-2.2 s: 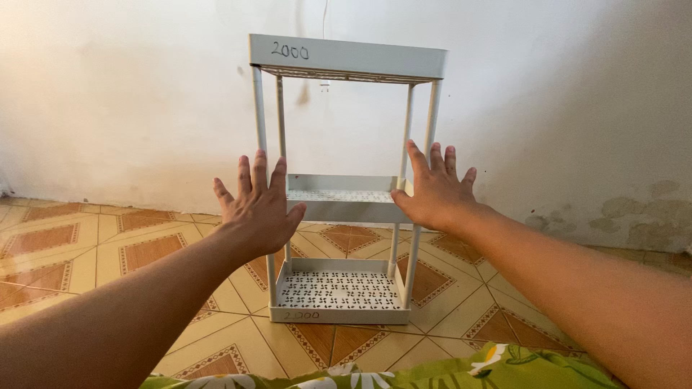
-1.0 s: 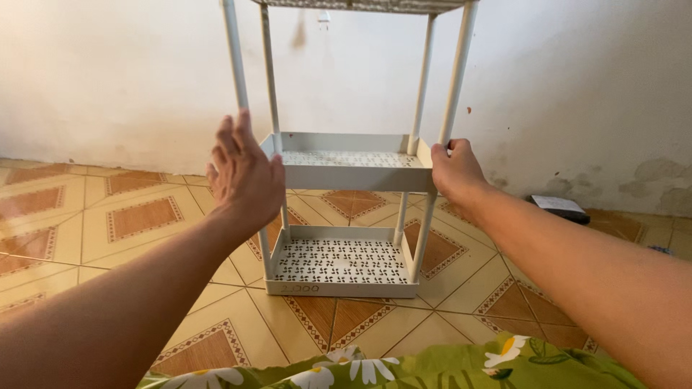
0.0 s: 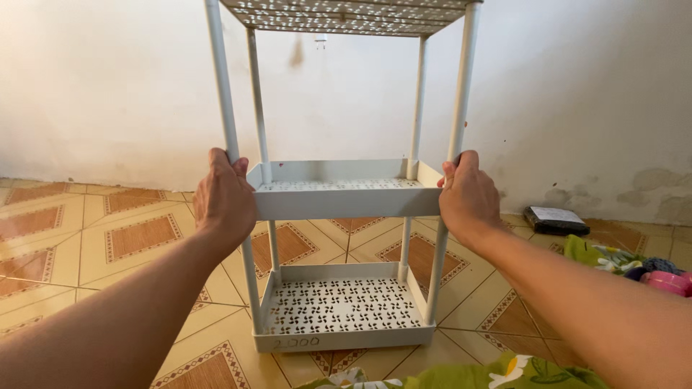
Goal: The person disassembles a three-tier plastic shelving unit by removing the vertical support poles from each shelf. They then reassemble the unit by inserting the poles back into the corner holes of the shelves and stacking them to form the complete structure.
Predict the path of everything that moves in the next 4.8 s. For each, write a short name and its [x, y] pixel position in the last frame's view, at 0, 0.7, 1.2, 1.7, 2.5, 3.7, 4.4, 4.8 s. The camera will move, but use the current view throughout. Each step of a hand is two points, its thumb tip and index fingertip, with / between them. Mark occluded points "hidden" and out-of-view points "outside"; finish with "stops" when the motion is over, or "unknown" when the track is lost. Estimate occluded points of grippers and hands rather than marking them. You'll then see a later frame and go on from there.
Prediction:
white perforated plastic tray: [344, 14] outside outside outside outside outside outside outside
white perforated plastic tray: [344, 190] [357, 195] [356, 187] [350, 192] [381, 189] [342, 191] [333, 196] [330, 200]
white perforated plastic tray: [343, 308] [364, 308] [372, 304] [373, 319] [396, 315] [361, 324] [359, 333] [359, 333]
white plastic pole: [222, 81] [278, 88] [374, 88] [441, 75] [522, 96] [515, 73] [515, 46] [515, 46]
white plastic pole: [464, 84] [483, 97] [481, 90] [418, 81] [382, 82] [316, 85] [292, 81] [292, 81]
white plastic pole: [258, 95] [252, 101] [272, 102] [267, 107] [391, 104] [454, 97] [458, 94] [448, 103]
white plastic pole: [418, 99] [410, 93] [396, 85] [333, 82] [305, 89] [242, 89] [208, 89] [208, 89]
white plastic pole: [251, 283] [307, 304] [368, 308] [418, 297] [469, 298] [460, 282] [452, 279] [452, 279]
white plastic pole: [437, 276] [451, 264] [445, 257] [392, 239] [313, 213] [316, 242] [303, 246] [303, 246]
white plastic pole: [274, 246] [282, 283] [290, 238] [296, 260] [384, 307] [429, 329] stops
white plastic pole: [405, 246] [398, 237] hidden hidden hidden [258, 253] [243, 260] [243, 260]
left hand: [241, 156]/[235, 172] [305, 179]/[302, 212] [376, 214]/[372, 224] [424, 206]/[411, 215] [393, 227]/[384, 232] [436, 230]/[428, 231] [427, 234]/[417, 242] [432, 243]/[416, 256]
right hand: [446, 159]/[451, 172] [418, 176]/[429, 177] [357, 171]/[375, 177] [411, 159]/[419, 168] [371, 162]/[386, 182] [435, 148]/[429, 169] [451, 127]/[429, 160] [480, 87]/[454, 165]

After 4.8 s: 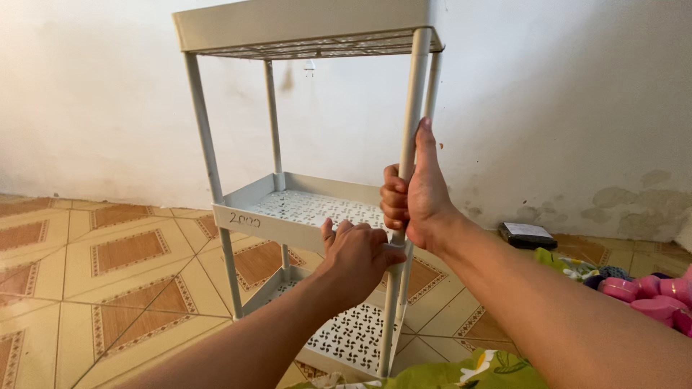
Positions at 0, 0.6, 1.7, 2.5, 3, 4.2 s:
white perforated plastic tray: [310, 28] [301, 27] [361, 36] [372, 33] [370, 29] [379, 27]
white perforated plastic tray: [308, 214] [304, 210] [345, 218] [367, 212] stops
white plastic pole: [432, 92] [432, 92] [415, 124] [401, 120] stops
white plastic pole: [272, 117] [272, 117] [254, 120] [249, 118] stops
white plastic pole: [410, 132] [405, 127] [467, 142] [465, 133] [465, 133] [476, 134]
white plastic pole: [203, 130] [203, 130] [231, 139] [218, 136] [217, 135] [218, 130]
white plastic pole: [407, 276] [407, 276] [385, 282] hidden hidden [382, 271]
white plastic pole: [285, 259] [285, 259] [267, 272] hidden hidden hidden
white plastic pole: [389, 322] [389, 322] [254, 314] [272, 316] stops
left hand: [399, 253]/[386, 265] [376, 238]/[381, 245] [253, 215]/[254, 222] [284, 226]/[278, 223] [288, 226]/[276, 227] [290, 228]/[283, 224]
right hand: [433, 121]/[415, 185] [400, 118]/[397, 166] [362, 174]/[362, 166] [259, 178]/[262, 190] [257, 176]/[261, 183] [263, 168]/[271, 167]

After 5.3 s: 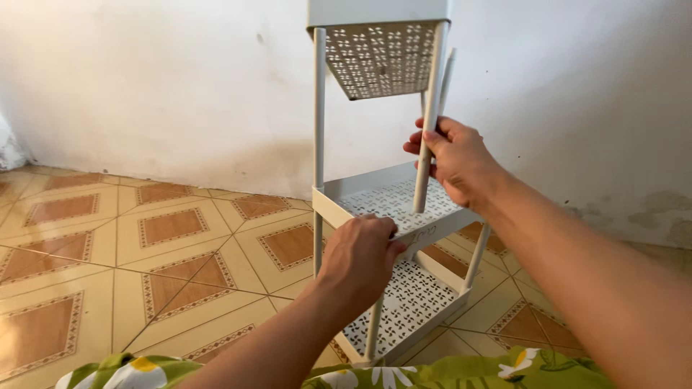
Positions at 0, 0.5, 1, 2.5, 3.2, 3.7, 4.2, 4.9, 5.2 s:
white perforated plastic tray: [379, 43] [372, 80] [310, 215] [288, 269] stops
white perforated plastic tray: [395, 207] [404, 214] [406, 224] [421, 232] [424, 221] [414, 216] [412, 219] [345, 185] [317, 186]
white perforated plastic tray: [400, 305] [395, 314] [395, 314] [395, 314] [395, 314] [395, 314] [399, 321] [391, 285] [388, 280]
white plastic pole: [446, 86] [443, 102] [443, 102] [443, 102] [443, 102] [443, 102] [450, 89] [330, 103] [282, 119]
white plastic pole: [319, 108] [328, 111] [328, 111] [329, 118] [332, 103] [356, 73] [467, 108] [476, 289] [445, 309]
white plastic pole: [423, 104] [471, 132] hidden [297, 165] stops
white plastic pole: [430, 119] [404, 124] [362, 164] hidden [232, 229] stops
white plastic pole: hidden hidden hidden hidden hidden hidden hidden [409, 197] [384, 184]
white plastic pole: [318, 244] [325, 281] [325, 281] [325, 281] [325, 281] [325, 281] [321, 289] [317, 299] [312, 303]
white plastic pole: [374, 330] [417, 333] [417, 333] [417, 333] [417, 333] [417, 333] [427, 334] [407, 272] [392, 257]
left hand: [401, 242]/[391, 248] [409, 251]/[401, 246] [332, 201]/[290, 186] [333, 209]/[325, 203] [340, 203]/[331, 207] [329, 202]/[324, 199] [419, 271]/[376, 235] [365, 215]/[328, 225] [338, 210]/[299, 223]
right hand: [424, 133]/[413, 128] [404, 130]/[395, 137] [386, 170]/[380, 168] [335, 202]/[319, 201] [315, 190]/[333, 183] [326, 135]/[322, 132] [471, 136]/[458, 153] [492, 298]/[484, 303] [463, 311]/[452, 315]

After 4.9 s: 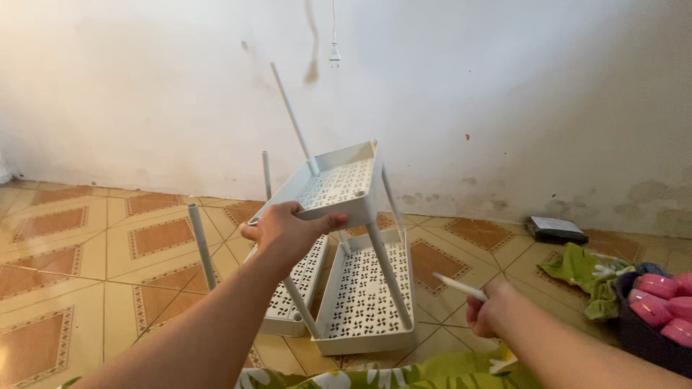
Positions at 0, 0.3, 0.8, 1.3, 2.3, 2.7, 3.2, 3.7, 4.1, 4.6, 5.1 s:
white perforated plastic tray: [328, 189] [299, 191] [304, 190] [289, 201] [340, 217] [357, 212] [354, 175] [325, 179] [306, 177] [296, 180] [309, 178]
white perforated plastic tray: [368, 292] [366, 286] [368, 294] [375, 294] [370, 338] [395, 336] [407, 280] [406, 279] [397, 269] [391, 273] [397, 275]
white plastic pole: [292, 113] [245, 130] [247, 139] [222, 138] [278, 135] [327, 126] [374, 74] [359, 67] [319, 61] [307, 62] [324, 66]
white plastic pole: [463, 287] [433, 309] [370, 355] stops
white plastic pole: [391, 200] [365, 187] [362, 186] [356, 189] [381, 237] [390, 255] [427, 196] hidden hidden hidden hidden
white plastic pole: [301, 306] [296, 310] [305, 315] [311, 321] [257, 343] [290, 341] [306, 293] [305, 312] [298, 307] [289, 311] [287, 308]
white plastic pole: [389, 276] [372, 262] [375, 259] [383, 249] [350, 353] [353, 351] [323, 305] hidden hidden hidden hidden
left hand: [346, 220]/[312, 231] [319, 216]/[282, 230] [328, 217]/[303, 215] [337, 207]/[334, 212] [317, 292]/[295, 288] [310, 281]/[299, 282] [265, 252]/[278, 228] [352, 174]/[350, 180] [329, 173]/[321, 183] [319, 178]/[304, 191] [326, 178]/[319, 179]
right hand: [481, 295]/[473, 300] [452, 310]/[443, 314] [344, 221]/[348, 222] [360, 220]/[361, 225] [411, 206]/[418, 192] [436, 179]/[432, 179] [434, 145]/[433, 159] [404, 161]/[411, 165] [508, 364]/[524, 360] [553, 348]/[564, 352] [525, 260]/[550, 259]

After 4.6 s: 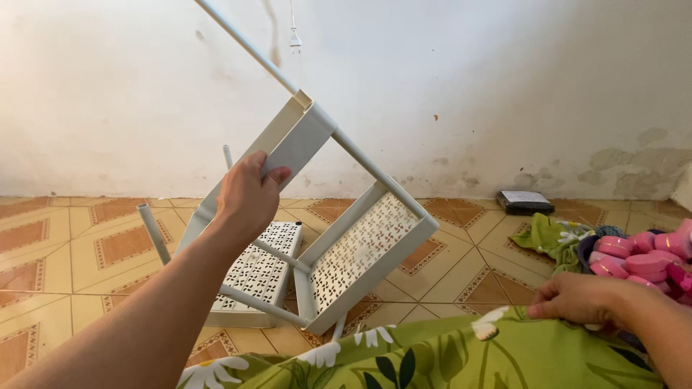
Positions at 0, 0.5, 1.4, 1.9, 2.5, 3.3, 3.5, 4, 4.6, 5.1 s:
white perforated plastic tray: [259, 173] [274, 170] [283, 161] [284, 150] [280, 150] [303, 153] [297, 157] [286, 157] [243, 166] [249, 201]
white perforated plastic tray: [362, 257] [368, 259] [372, 273] [374, 277] [385, 289] [390, 268] [388, 270] [389, 269] [377, 260] [378, 270]
white plastic pole: [247, 45] [267, 48] [283, 44] [269, 45] [277, 40] [296, 47] [288, 50] [242, 54] [136, 72] [161, 91]
white plastic pole: hidden hidden [353, 126] [372, 154] [404, 169] [408, 186] [405, 191] [401, 187] [346, 164] [350, 198]
white plastic pole: [263, 306] [261, 303] [262, 305] [255, 306] [302, 238] [343, 191] [346, 192] [343, 190] [315, 182] [373, 209]
white plastic pole: hidden hidden hidden hidden hidden [293, 230] [293, 231] [300, 242] [290, 245] [297, 238]
left hand: [283, 169]/[268, 183] [290, 168]/[284, 170] [330, 145]/[301, 150] [295, 142]/[284, 158] [294, 177]/[283, 166] [230, 215]/[253, 189] [242, 204]/[227, 166] [313, 163]/[286, 151] [265, 167]/[234, 163] [276, 202]/[254, 192]
right hand: [527, 314]/[538, 317] [493, 233]/[518, 229] [332, 138]/[337, 156] [369, 116]/[361, 152] [378, 143]/[374, 139] [355, 130]/[356, 140] [348, 134]/[349, 143] [330, 137]/[360, 161] [384, 208]/[397, 214] [376, 244]/[383, 245]

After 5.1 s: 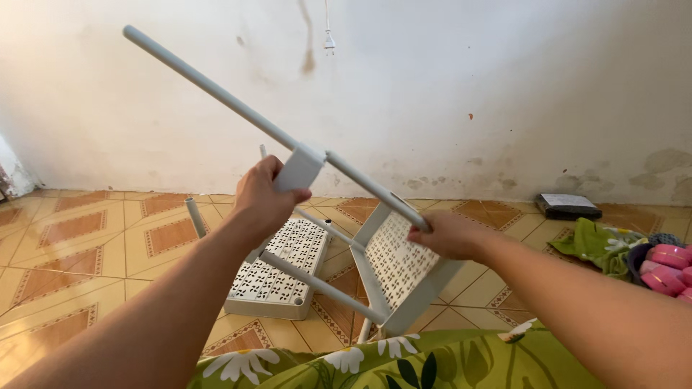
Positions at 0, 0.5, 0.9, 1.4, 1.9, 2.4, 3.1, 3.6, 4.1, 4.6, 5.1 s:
white perforated plastic tray: [284, 192] [298, 187] [337, 160] [339, 169] [318, 170] [303, 180] [306, 177] [342, 173] [328, 172] [233, 174] [232, 199]
white perforated plastic tray: [405, 263] [400, 268] [398, 259] [424, 243] [416, 258] [411, 260] [421, 258] [438, 292] [455, 301] [447, 292] [428, 291]
white plastic pole: [210, 88] [220, 127] [246, 128] [116, 185] [110, 204] [92, 228] [113, 212] [157, 170] [155, 201] [216, 304] [218, 317]
white plastic pole: [378, 192] [382, 223] [394, 265] [348, 305] [308, 312] [299, 321] [300, 323] [290, 313] [284, 324] [296, 318] [316, 262]
white plastic pole: [402, 203] [345, 161] [419, 147] [442, 146] [432, 146] [411, 149] [415, 140] [490, 222] [466, 227] [494, 226] [520, 261]
white plastic pole: [328, 229] [343, 225] [366, 201] [397, 168] [399, 160] [373, 140] [414, 171] [452, 180] [449, 179] [451, 146] [482, 198]
left hand: [309, 194]/[289, 184] [311, 237]/[311, 218] [299, 229]/[297, 225] [364, 181]/[341, 158] [323, 200]/[314, 187] [306, 209]/[299, 201] [297, 215]/[296, 201] [300, 230]/[302, 221] [284, 244]/[288, 238] [265, 202]/[261, 196] [261, 202]/[249, 201]
right hand: [403, 238]/[411, 240] [354, 173]/[347, 211] [341, 165]/[343, 182] [296, 205]/[330, 198] [399, 110]/[408, 108] [371, 114]/[378, 125] [381, 141]/[388, 141] [421, 125]/[409, 135] [391, 119]/[385, 131] [415, 107]/[426, 126] [467, 149]/[472, 157]

